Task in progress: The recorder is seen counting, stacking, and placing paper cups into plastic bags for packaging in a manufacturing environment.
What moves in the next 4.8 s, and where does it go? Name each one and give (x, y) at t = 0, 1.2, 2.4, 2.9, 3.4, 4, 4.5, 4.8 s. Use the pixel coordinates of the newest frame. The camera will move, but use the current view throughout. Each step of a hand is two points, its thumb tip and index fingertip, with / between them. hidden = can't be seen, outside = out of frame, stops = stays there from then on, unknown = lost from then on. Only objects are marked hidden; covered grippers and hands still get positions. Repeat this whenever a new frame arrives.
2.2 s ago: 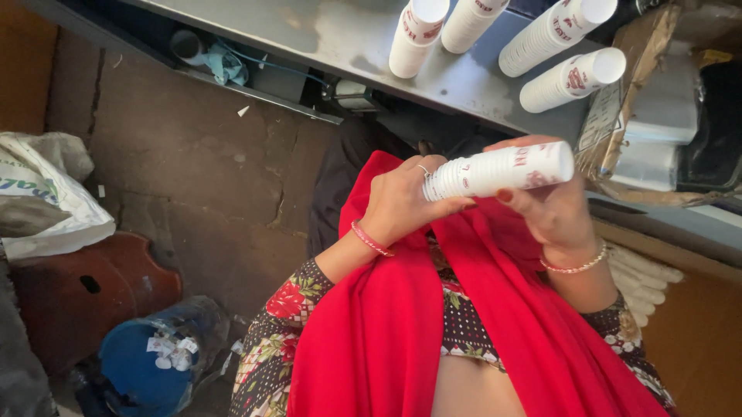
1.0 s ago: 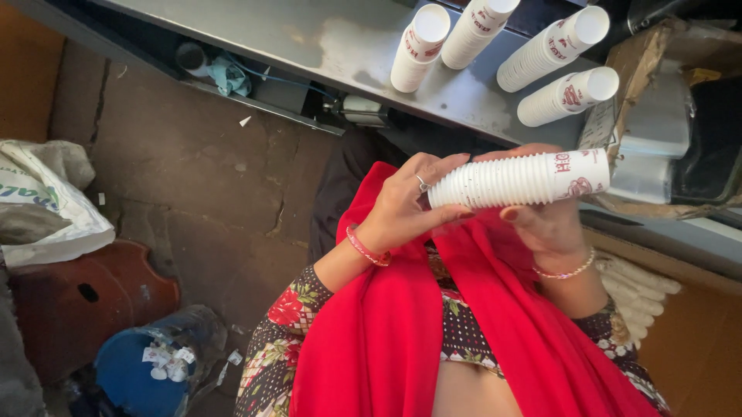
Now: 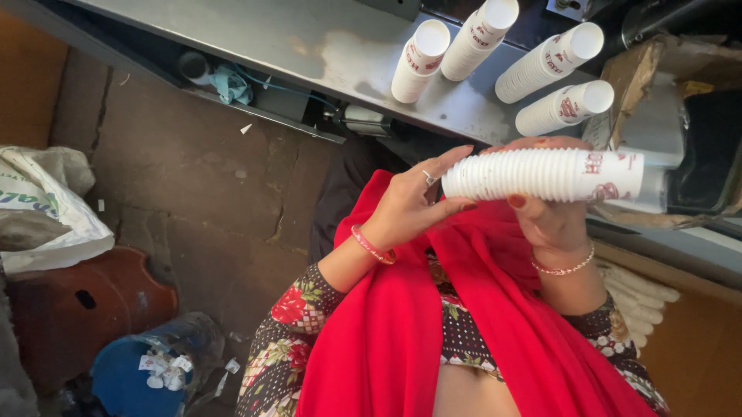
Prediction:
stack of white paper cups: (543, 175) (461, 85) (450, 68) stops
stack of white paper cups: (563, 108) (563, 108) (563, 108) (563, 108) (563, 108) (563, 108) (451, 96) (454, 94)
stack of white paper cups: hidden hidden hidden hidden hidden (460, 172) (532, 56) (514, 65)
clear plastic bag: hidden hidden hidden hidden hidden (451, 214) (442, 202) (440, 203)
left hand: (470, 205)/(466, 149) (413, 101)/(394, 80) (431, 147)/(427, 141) (432, 153)/(431, 148) (440, 150)/(439, 147) (429, 151)/(446, 170) (440, 115)/(438, 131) (453, 110)/(442, 131)
right hand: (516, 198)/(545, 150) (449, 114)/(462, 91) outside unknown

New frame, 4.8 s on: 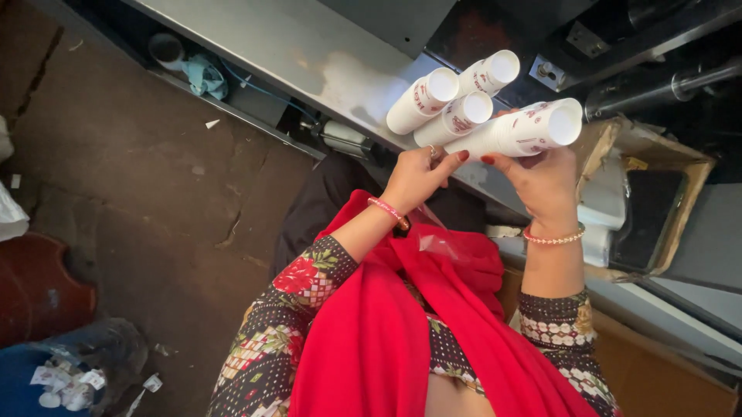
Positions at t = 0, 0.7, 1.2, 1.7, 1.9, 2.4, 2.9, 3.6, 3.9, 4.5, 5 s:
stack of white paper cups: (470, 144) (487, 135) (487, 135) (505, 136) (506, 143) (507, 146) (500, 152) (506, 157) (494, 157) (497, 157) (501, 158)
stack of white paper cups: (527, 130) (608, 167) (532, 154) stops
short stack of white paper cups: hidden hidden hidden hidden hidden hidden hidden (567, 150) (600, 144) (598, 166) (590, 155)
clear plastic bag: (438, 240) (438, 242) (450, 237) (462, 230) (462, 225) (452, 228) (442, 233) stops
left hand: (463, 157)/(446, 173) (464, 176)/(443, 184) (461, 173)/(445, 183) (478, 159)/(472, 149) (486, 165)/(481, 135) (484, 168)/(481, 128) (483, 173)/(477, 132) (488, 178)/(481, 138) stops
right hand: (490, 157)/(512, 117) (544, 162)/(580, 142) (525, 173)/(556, 158) (519, 140)/(536, 115) (511, 152)/(538, 131) (504, 158)/(537, 139) (506, 163)/(526, 134) (546, 159)/(578, 134) (589, 149)/(611, 132) (580, 185)/(602, 148) (518, 180)/(544, 149)

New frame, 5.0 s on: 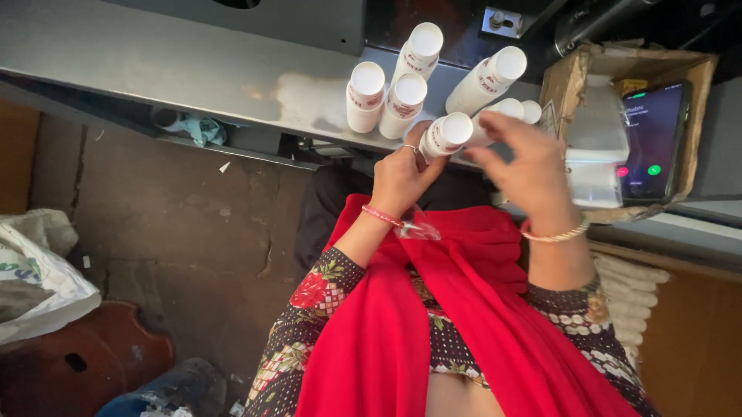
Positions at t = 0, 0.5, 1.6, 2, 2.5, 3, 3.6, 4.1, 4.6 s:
stack of white paper cups: (445, 137) (444, 137) (429, 129) (426, 132) (431, 112) stops
stack of white paper cups: (496, 118) (479, 142) (475, 110) (473, 116) (486, 135) (486, 116) stops
clear plastic bag: (417, 227) (415, 231) (408, 225) (415, 229) (415, 241) (420, 227) (459, 231) (487, 215) (490, 221)
left hand: (444, 159)/(428, 121) (444, 160)/(425, 122) (428, 144)/(421, 158) (434, 149)/(429, 170) (433, 169)/(416, 179) (417, 145)/(411, 156) (419, 197)/(424, 171) (423, 173)/(417, 178) (444, 182)/(451, 171)
right hand: (471, 154)/(486, 115) (458, 157)/(486, 127) (435, 145)/(442, 100) (433, 145)/(438, 101) (463, 155)/(488, 128) (420, 220)/(420, 210) (464, 216)/(463, 218) (467, 195)/(451, 194) (468, 192)/(466, 195)

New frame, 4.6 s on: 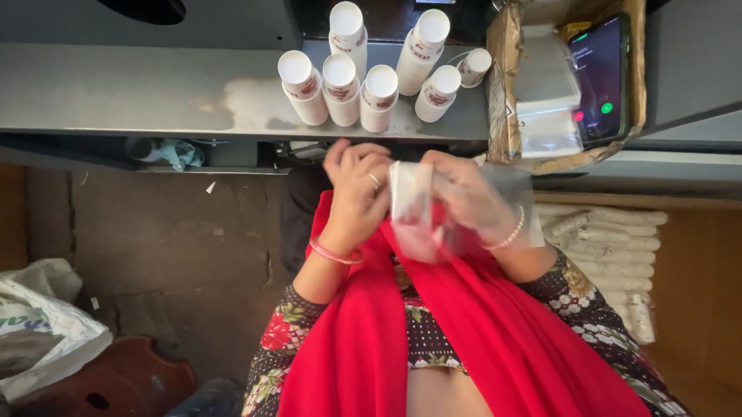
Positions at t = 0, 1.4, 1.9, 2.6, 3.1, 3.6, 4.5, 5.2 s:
stack of white paper cups: (422, 51) (422, 51) (422, 51) (422, 51) (422, 51) (422, 51) (422, 51) (386, 117)
stack of white paper cups: (378, 98) (378, 98) (384, 151) (414, 226) (407, 219) (420, 234) hidden hidden
clear plastic bag: (446, 208) (442, 173) (414, 139) (424, 213) (415, 203) (425, 224) hidden hidden
left hand: (391, 178)/(395, 166) (407, 185)/(399, 189) (357, 151)/(358, 151) (438, 219)/(438, 178) (430, 203)/(424, 169) (445, 219)/(428, 198) (395, 187)/(396, 191) (375, 173)/(378, 178)
right hand: (424, 182)/(423, 186) (414, 143)/(416, 146) (397, 130)/(396, 121) (522, 132)/(514, 120) (639, 82)/(627, 69) (506, 198)/(508, 173) (469, 106)/(478, 83) (390, 124)/(398, 105)

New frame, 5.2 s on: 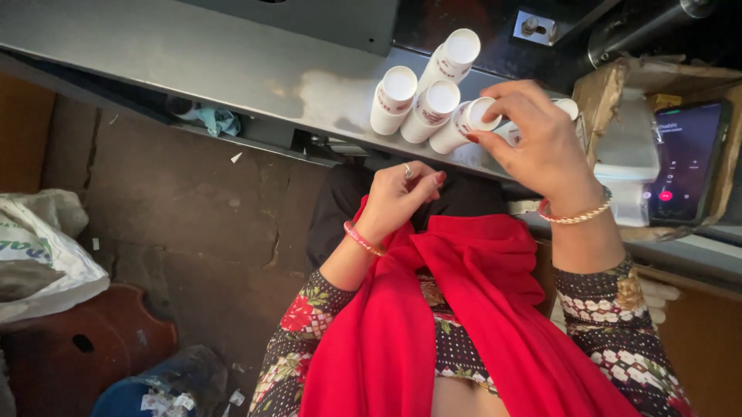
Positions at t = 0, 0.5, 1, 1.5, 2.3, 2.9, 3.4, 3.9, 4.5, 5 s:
stack of white paper cups: (464, 125) (464, 129) (456, 125) (456, 125) (457, 148) (488, 173) (489, 180) (504, 179) (500, 189) (518, 184)
left hand: (439, 177)/(437, 183) (456, 151)/(448, 167) (447, 164)/(432, 183) (436, 176)/(426, 194) (459, 170)/(444, 151) (476, 204)/(451, 174) (470, 209)/(457, 170) (468, 214)/(452, 164) (467, 219)/(456, 171) (454, 217)/(450, 170)
right hand: (476, 133)/(492, 116) (478, 137)/(489, 121) (572, 124)/(592, 115) (548, 140)/(564, 126) (445, 186)/(456, 160) (506, 186)/(511, 146) (501, 196)/(505, 156) (508, 202)/(524, 151) (494, 218)/(507, 160) (520, 206)/(536, 150)

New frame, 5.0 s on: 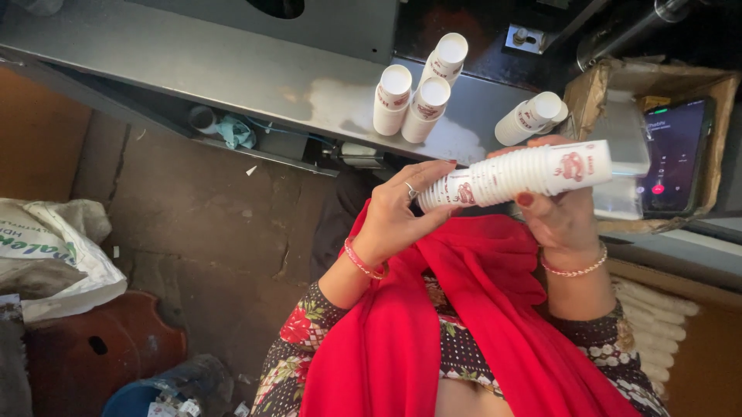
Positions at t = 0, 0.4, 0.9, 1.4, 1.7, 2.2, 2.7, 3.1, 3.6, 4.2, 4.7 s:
stack of white paper cups: (514, 177) (522, 181) (530, 186) (494, 154) (476, 143) (431, 125) (428, 122) stops
left hand: (453, 210)/(450, 165) (464, 215)/(456, 166) (451, 211)/(455, 168) (445, 174)/(437, 151) (432, 139)/(433, 134) (386, 127)/(370, 114) (394, 135)/(378, 103) (391, 133)/(378, 101) (388, 136)/(380, 99) stops
right hand: (516, 197)/(530, 145) (499, 204)/(516, 161) (506, 208)/(535, 165) (470, 174)/(490, 137) (457, 169)/(476, 137) (419, 153)/(431, 123) (417, 150)/(431, 119) (427, 150)/(434, 119) (547, 123)/(561, 101) (556, 115)/(570, 102) (436, 120)/(441, 109)

